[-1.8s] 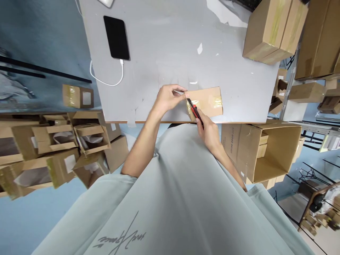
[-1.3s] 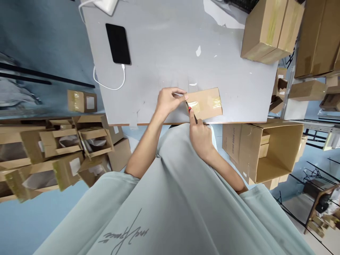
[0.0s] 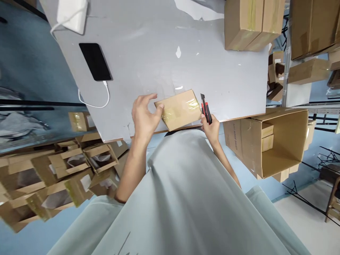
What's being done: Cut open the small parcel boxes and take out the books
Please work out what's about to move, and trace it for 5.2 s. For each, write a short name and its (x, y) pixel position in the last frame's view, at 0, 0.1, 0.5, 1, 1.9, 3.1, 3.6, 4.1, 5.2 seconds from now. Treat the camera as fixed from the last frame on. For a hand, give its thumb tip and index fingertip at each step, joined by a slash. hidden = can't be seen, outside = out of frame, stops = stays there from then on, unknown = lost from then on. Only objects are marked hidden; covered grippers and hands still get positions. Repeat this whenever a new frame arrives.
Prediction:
small taped cardboard box: (178, 110) (185, 109) (184, 107) (184, 108) (177, 109) (191, 100) (190, 98) (188, 97) (193, 99)
red and black utility knife: (206, 110) (208, 110) (207, 113) (205, 111) (216, 117) hidden (185, 105) (184, 103) (232, 97)
left hand: (165, 104)/(162, 96) (181, 107)/(180, 98) (199, 111)/(199, 103) (201, 112)/(199, 101) (186, 113)/(186, 102) (169, 104)/(171, 98) (175, 109)/(173, 97) (174, 108)/(173, 96) (176, 108)/(177, 96)
right hand: (202, 114)/(201, 119) (204, 113)/(203, 119) (207, 120)/(207, 110) (207, 120)/(208, 107) (213, 123)/(219, 114) unknown

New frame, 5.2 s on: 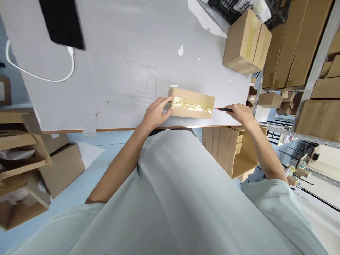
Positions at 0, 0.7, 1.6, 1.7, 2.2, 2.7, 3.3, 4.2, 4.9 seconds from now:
small taped cardboard box: (191, 103) (169, 102) (192, 112) (192, 112) (192, 112) (190, 111) (193, 114) (189, 110) (186, 110)
red and black utility knife: (224, 109) (203, 107) (211, 109) (211, 109) (186, 123) (176, 117) (180, 125) hidden (204, 124)
left hand: (172, 109)/(174, 97) (138, 104)/(135, 93) (172, 103)/(173, 100) (173, 106)/(173, 100) (176, 105)/(172, 100) (173, 104)/(172, 100) (172, 103)/(174, 102) (172, 96)/(171, 95) (197, 115)/(199, 112)
right hand: (227, 112)/(225, 110) (198, 111)/(195, 110) (208, 113)/(206, 109) (209, 113)/(207, 109) (187, 130)/(186, 117) (178, 136)/(181, 116) (186, 143)/(183, 124) unknown

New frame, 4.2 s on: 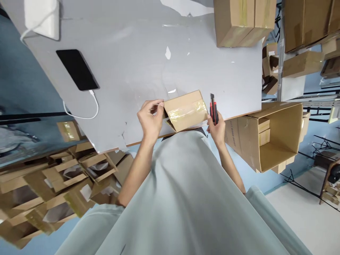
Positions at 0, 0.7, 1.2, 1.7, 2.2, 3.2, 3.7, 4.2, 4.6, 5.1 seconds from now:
small taped cardboard box: (185, 111) (182, 112) (181, 114) (181, 113) (182, 113) (183, 112) (184, 113) (183, 113) (178, 115) (165, 119)
red and black utility knife: hidden (211, 119) (204, 121) (202, 119) (209, 116) (212, 123) (215, 132) (226, 106) (222, 104) (225, 110)
left hand: (162, 103)/(163, 101) (194, 115)/(197, 110) (196, 115)/(198, 109) (196, 115)/(199, 108) (195, 115)/(198, 110) (195, 115)/(197, 109) (195, 115)/(196, 109) (177, 118)/(155, 108) (171, 118)/(157, 113) (141, 121)/(131, 120)

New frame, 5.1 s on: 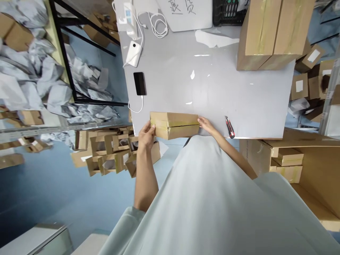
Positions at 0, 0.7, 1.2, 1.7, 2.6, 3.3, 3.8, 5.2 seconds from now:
small taped cardboard box: (175, 125) (199, 116) (197, 115) (199, 113) (199, 116) (197, 119) (198, 120) (193, 115)
white foam wrapping sheet: hidden hidden hidden (195, 118) (195, 118) (195, 118) (193, 118) (181, 120)
left hand: (156, 123)/(152, 121) (187, 116)/(188, 116) (185, 120)/(188, 115) (190, 129)/(196, 129) (195, 128)/(196, 128) (179, 127)/(180, 129) (184, 130)/(188, 123) (177, 122)/(184, 119)
right hand: (195, 118)/(195, 117) (213, 119)/(217, 110) (212, 114)/(212, 107) (215, 100)/(217, 104) (203, 125)/(205, 118) (218, 128)/(221, 124) unknown

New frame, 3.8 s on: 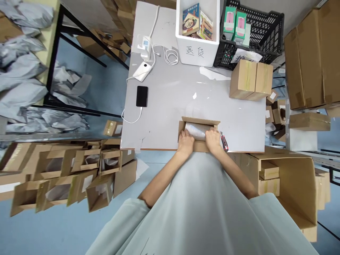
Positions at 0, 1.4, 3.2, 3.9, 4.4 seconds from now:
small taped cardboard box: (199, 133) (194, 124) stops
yellow book with blue spine: hidden hidden (210, 130) (251, 135) (241, 133)
white foam wrapping sheet: (197, 130) (197, 129) (192, 142) (198, 125) (197, 127)
left hand: (187, 142)/(189, 136) (189, 131)/(194, 130) (191, 138)/(191, 136) (185, 129)/(194, 127) (204, 137)/(204, 135)

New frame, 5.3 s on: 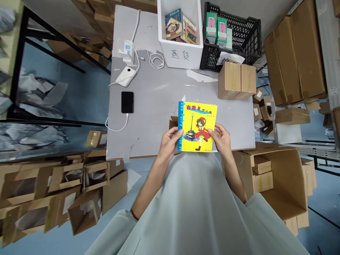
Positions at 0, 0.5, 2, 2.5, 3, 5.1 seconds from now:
yellow book with blue spine: (197, 127) (199, 121) (198, 131) (197, 130) (200, 126) (213, 140)
left hand: (184, 130)/(183, 130) (191, 131)/(187, 131) (188, 139)/(185, 138) (190, 139)/(187, 138) (202, 145)/(205, 140) (201, 152)/(204, 149)
right hand: (207, 130)/(210, 125) (197, 135)/(199, 126) (206, 134)/(208, 131) (205, 134)/(213, 126) (203, 134)/(202, 133) (213, 137)/(209, 133)

